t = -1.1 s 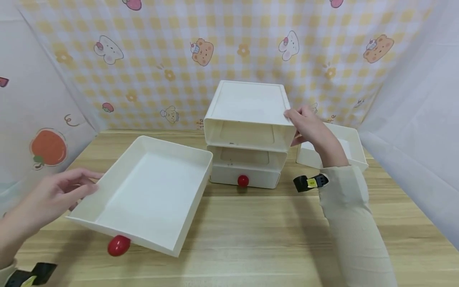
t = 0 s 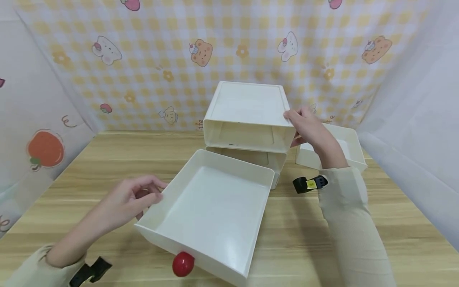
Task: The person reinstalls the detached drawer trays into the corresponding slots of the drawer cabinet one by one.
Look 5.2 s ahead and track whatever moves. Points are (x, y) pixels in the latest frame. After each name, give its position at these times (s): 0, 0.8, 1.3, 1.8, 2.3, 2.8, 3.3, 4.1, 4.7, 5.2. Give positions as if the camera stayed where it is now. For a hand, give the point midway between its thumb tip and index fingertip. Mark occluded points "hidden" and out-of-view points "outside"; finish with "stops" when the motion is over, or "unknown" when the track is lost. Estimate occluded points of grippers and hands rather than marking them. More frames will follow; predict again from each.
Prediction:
white drawer tray with red knob: (210, 215) (227, 209) (233, 200) (240, 193) (242, 189) (244, 182) (243, 175) (245, 173) (250, 173) (252, 172)
left hand: (161, 194) (178, 192) (186, 188) (193, 185) (196, 179) (198, 168) (202, 156) (214, 155) (241, 177) (245, 177)

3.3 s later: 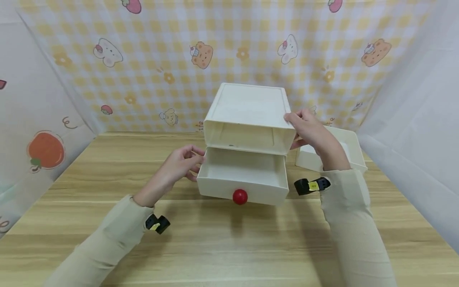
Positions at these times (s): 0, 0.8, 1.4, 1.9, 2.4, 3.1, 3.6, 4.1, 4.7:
white drawer tray with red knob: (243, 176) (245, 175) (250, 174) (252, 174) (253, 172) (254, 168) (254, 165) (254, 164) (247, 164)
left hand: (202, 157) (214, 157) (241, 178) (245, 178) (245, 172) (246, 161) (247, 158) (247, 157) (244, 135)

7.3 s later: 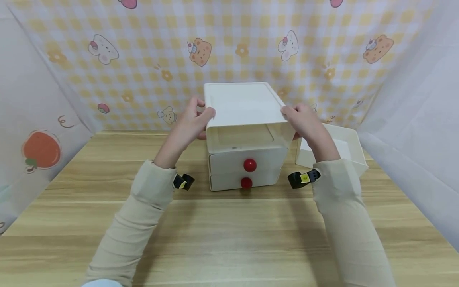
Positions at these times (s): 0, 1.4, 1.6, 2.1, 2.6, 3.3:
white drawer tray with red knob: (338, 147) (338, 147) (338, 147) (334, 149) (333, 151) (330, 153)
right hand: (282, 112) (369, 147) (370, 154) (362, 161) (359, 167) (357, 167)

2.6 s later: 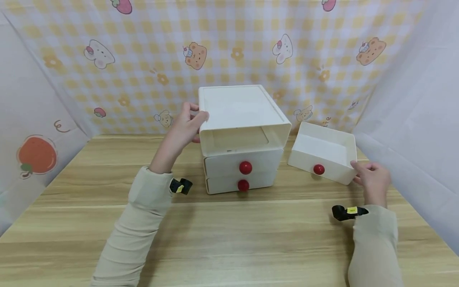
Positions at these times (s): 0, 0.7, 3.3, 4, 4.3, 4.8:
white drawer tray with red knob: (323, 152) (321, 154) (336, 193) (303, 189) (290, 188) (273, 189)
right hand: (354, 167) (353, 167) (411, 211) (372, 196) (356, 194) (341, 194)

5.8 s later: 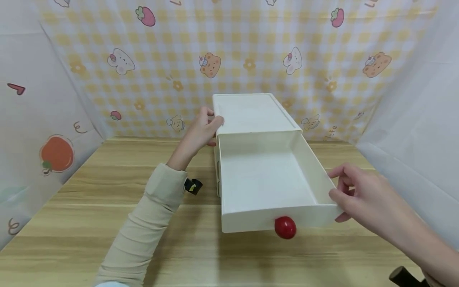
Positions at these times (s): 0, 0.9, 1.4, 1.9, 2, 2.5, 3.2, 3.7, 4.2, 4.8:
white drawer tray with red knob: (274, 182) (269, 167) (266, 160) (263, 156) (263, 155) (263, 155) (261, 156) (262, 157) (261, 154) (260, 149)
right hand: (329, 183) (315, 161) (307, 149) (302, 141) (302, 140) (306, 134) (272, 155) (270, 155) (271, 149) (267, 139)

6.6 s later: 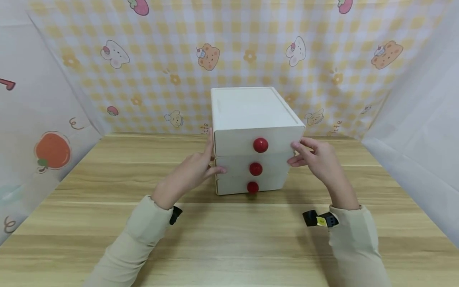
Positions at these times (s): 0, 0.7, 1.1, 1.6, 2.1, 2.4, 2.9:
white drawer tray with red knob: (253, 167) (254, 167) (252, 166) (251, 160) (251, 155) (249, 154) hidden
white drawer tray with red knob: (259, 142) (259, 141) (257, 140) (255, 135) (254, 131) (253, 129) hidden
left hand: (215, 149) (214, 161) (214, 158) (214, 151) (211, 145) (210, 143) unknown

